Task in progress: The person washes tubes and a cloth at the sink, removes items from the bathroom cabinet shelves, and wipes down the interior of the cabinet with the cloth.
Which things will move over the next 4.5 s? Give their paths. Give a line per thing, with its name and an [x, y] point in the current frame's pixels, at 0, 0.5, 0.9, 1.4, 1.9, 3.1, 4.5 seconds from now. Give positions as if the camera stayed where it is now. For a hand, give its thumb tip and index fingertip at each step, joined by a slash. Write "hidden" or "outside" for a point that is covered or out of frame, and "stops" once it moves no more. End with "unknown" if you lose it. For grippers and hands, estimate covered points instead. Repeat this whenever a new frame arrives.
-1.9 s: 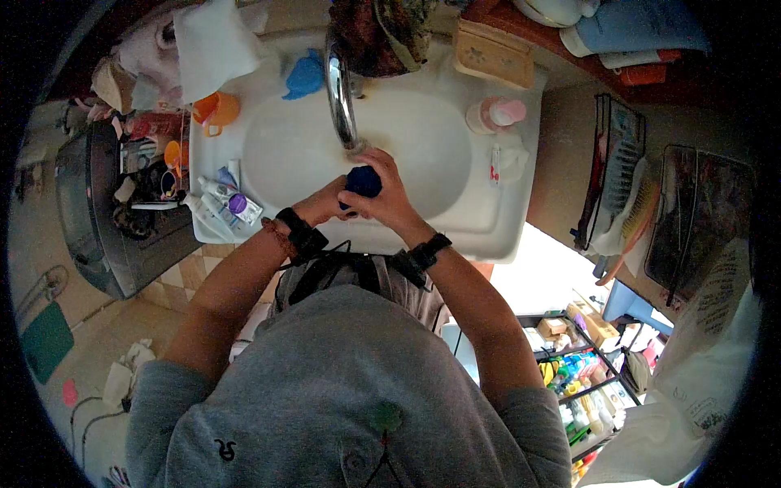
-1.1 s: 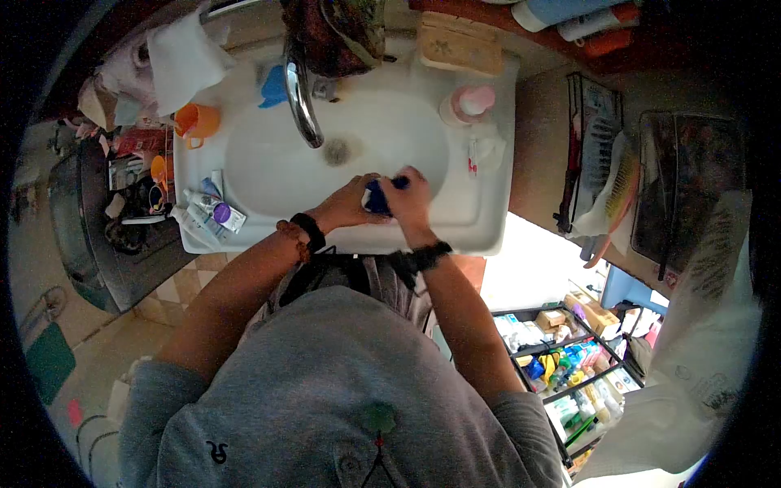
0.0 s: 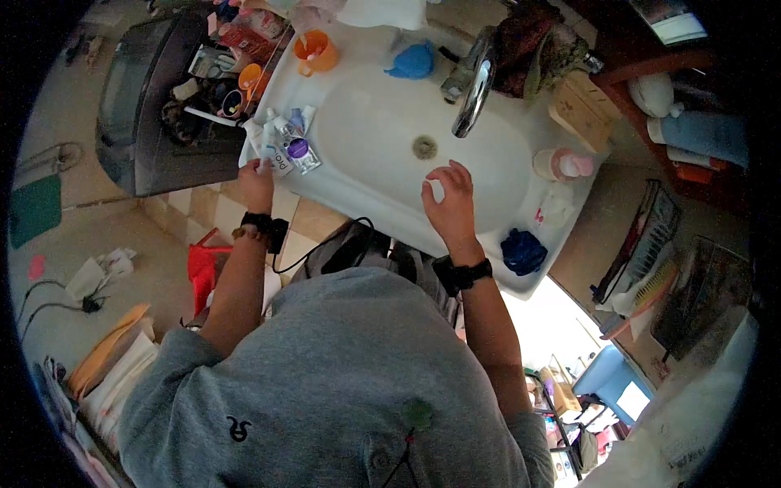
white tube with blue print: [256, 143] [385, 184] [471, 197] [500, 225] [548, 236] [621, 136] [485, 200]
silver tube with purple circle: [297, 148] [297, 148] [299, 147] [301, 150] [497, 201] [580, 107] [584, 108]
white Protefix tube: [276, 156] [276, 156] [276, 156] [276, 156] [276, 156] [276, 156] [286, 138]
left hand: [271, 157]/[260, 161] [389, 190]/[386, 174] [312, 156]/[284, 150] [307, 152]/[299, 146] [497, 186]/[494, 183] [563, 124]/[565, 93] [270, 150]/[267, 144]
right hand: [428, 185]/[431, 178] [393, 197]/[398, 180] [463, 197]/[469, 188] [476, 223]/[487, 218] [525, 235]/[545, 218] [607, 127]/[618, 120] [455, 202]/[474, 192]

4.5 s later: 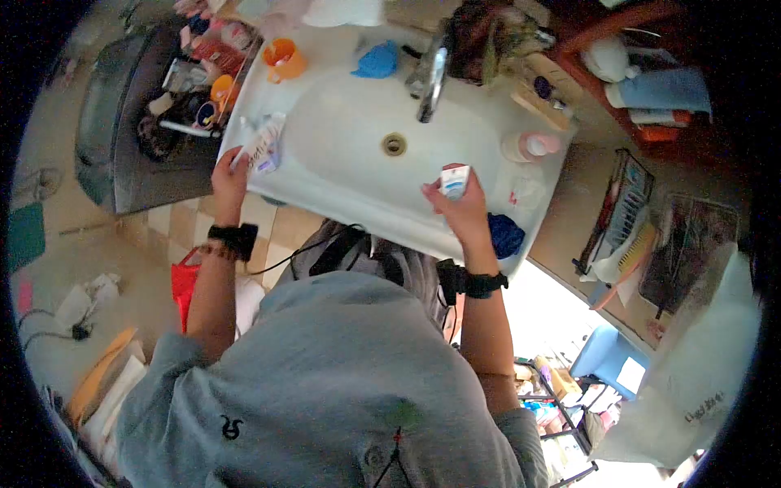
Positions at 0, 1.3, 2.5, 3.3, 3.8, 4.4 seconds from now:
white tube with blue print: [454, 182] [572, 110] [579, 149] [551, 98] [539, 82] [536, 85]
white Protefix tube: [259, 143] [561, 116] [549, 107] stops
left hand: [245, 156]/[241, 150] [535, 100]/[527, 82] [534, 157]/[533, 134] [536, 94]/[532, 76] [521, 84]/[521, 60] [512, 95]/[505, 67]
right hand: [425, 187]/[443, 176] [570, 129]/[573, 110] [561, 151]/[579, 139] [564, 121]/[571, 103] [547, 99]/[557, 82] [548, 106]/[556, 93]

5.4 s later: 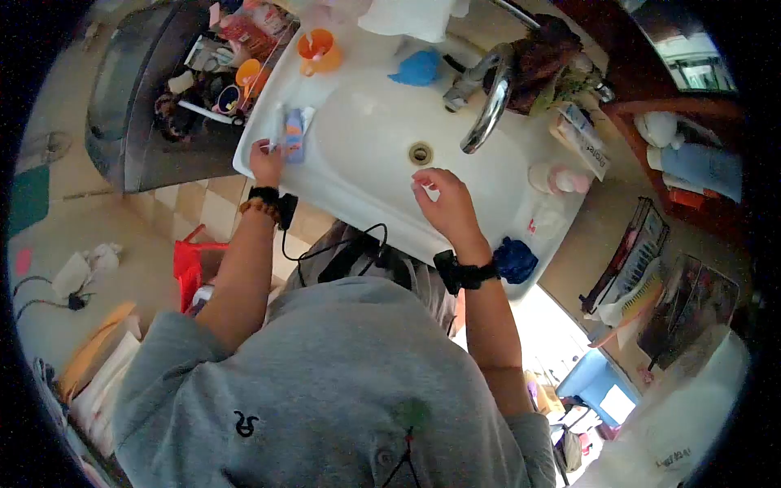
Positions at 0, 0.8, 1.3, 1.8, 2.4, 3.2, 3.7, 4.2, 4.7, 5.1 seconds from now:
slim white tube: [276, 127] [505, 216] [604, 153] [591, 125] stops
small white and light blue tube: [306, 118] [306, 118] [306, 118] [365, 134] [428, 157] [413, 170] [429, 175] [445, 165] [432, 163] [408, 160]
left hand: [281, 146]/[268, 143] [493, 216]/[502, 195] [579, 142]/[578, 119] [571, 102]/[572, 91] [434, 152]/[439, 140] [401, 167]/[403, 156] [444, 158]/[450, 155] [459, 171]/[462, 169] [435, 160]/[441, 156] [407, 158]/[399, 161]
right hand: [418, 185]/[420, 179] [478, 216]/[491, 195] [625, 172]/[618, 164] [609, 143]/[616, 137] [558, 195]/[563, 193] [481, 174]/[486, 166] [453, 130]/[459, 106] [468, 138]/[453, 153] [459, 121]/[449, 145] [450, 102]/[446, 111]

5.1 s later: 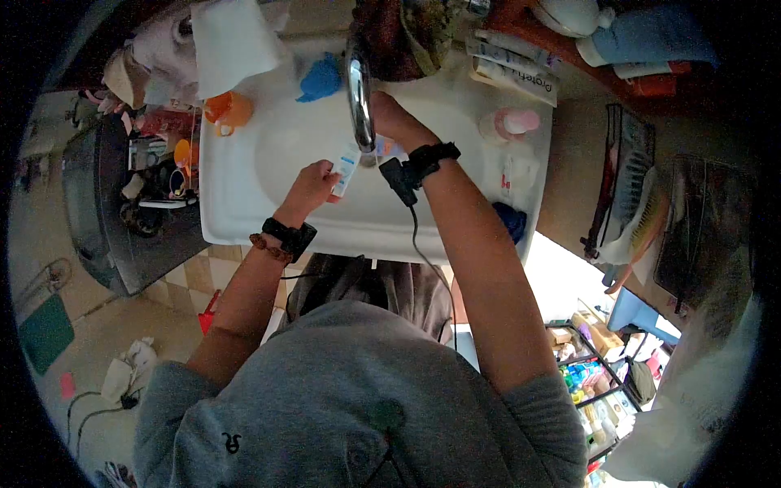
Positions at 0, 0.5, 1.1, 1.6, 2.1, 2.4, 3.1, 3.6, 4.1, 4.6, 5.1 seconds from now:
small white and light blue tube: [344, 172] [473, 128] [531, 72] [508, 60] [519, 59] stops
blue and orange tube: [388, 148] [388, 148] [388, 148] [388, 148] [390, 146] [387, 148] [366, 162] [376, 164] [372, 156] [365, 158] [337, 159]
left hand: [338, 173]/[335, 177] [427, 156]/[427, 126] [492, 127]/[498, 91] [421, 152]/[426, 135] [380, 157]/[380, 149] [381, 148]/[377, 139] [368, 167]/[372, 156] [367, 169]/[374, 160] [373, 162]/[382, 161] [374, 161]/[381, 159] [337, 175]/[345, 176]
right hand: [347, 102]/[354, 110] [497, 128]/[503, 119] [539, 93]/[537, 82] [536, 67]/[527, 69] [542, 88]/[531, 81] [459, 179]/[455, 181] [368, 107]/[372, 84] [382, 135]/[408, 126] [372, 134]/[369, 141] [392, 117]/[376, 130] [367, 92]/[373, 82]

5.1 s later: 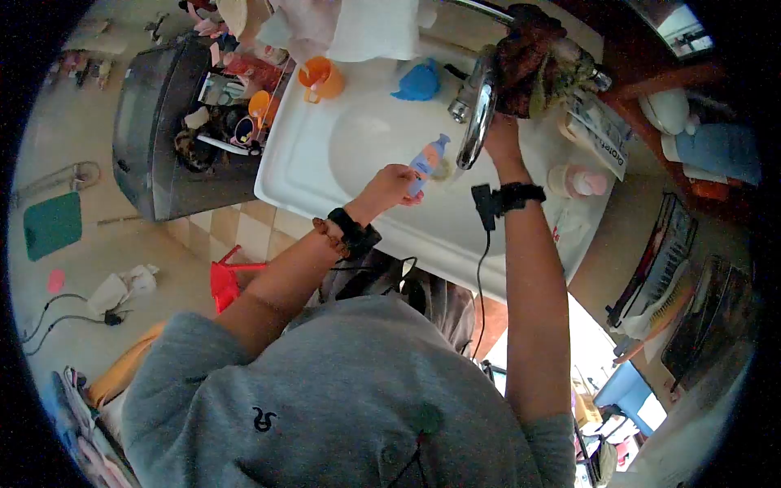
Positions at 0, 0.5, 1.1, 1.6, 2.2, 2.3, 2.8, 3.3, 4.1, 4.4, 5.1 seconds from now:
blue and orange tube: [426, 163] [430, 177] [517, 199] [597, 139] [606, 150] stops
left hand: [414, 178]/[421, 182] [409, 185]/[410, 182] [501, 203]/[507, 168] [486, 210]/[496, 184] [486, 212]/[497, 189] [489, 213]/[498, 190] [462, 199]/[470, 181] unknown
right hand: [467, 111]/[472, 104] [469, 122]/[471, 113] [516, 207]/[516, 198] [598, 150]/[598, 141] [613, 161]/[604, 151] [613, 160]/[605, 154] [549, 239]/[566, 219] unknown

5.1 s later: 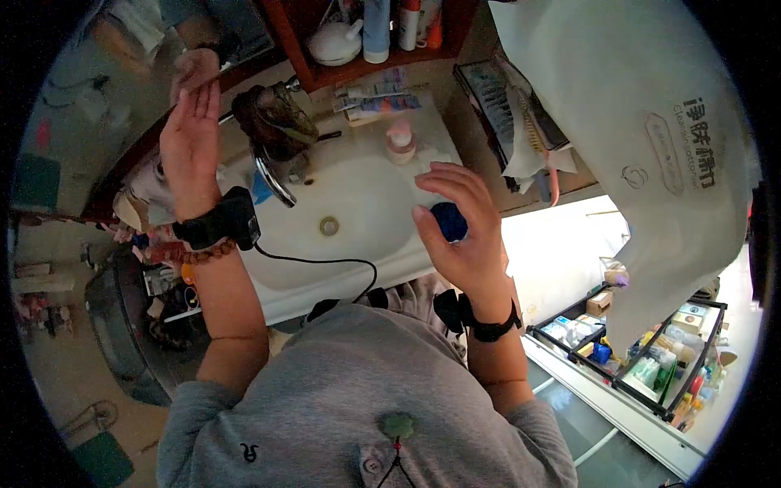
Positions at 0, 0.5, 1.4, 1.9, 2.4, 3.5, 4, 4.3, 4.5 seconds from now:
mirrored wooden cabinet door: [128, 79] [89, 155] hidden hidden hidden hidden hidden hidden hidden
left hand: [184, 94]/[190, 74] [160, 231]/[162, 192] [144, 408]/[138, 403] [131, 402]/[129, 395] [209, 263]/[205, 255] unknown
right hand: [424, 211]/[426, 185] [302, 241]/[270, 166] [253, 373]/[199, 347] [253, 336]/[215, 311] outside unknown

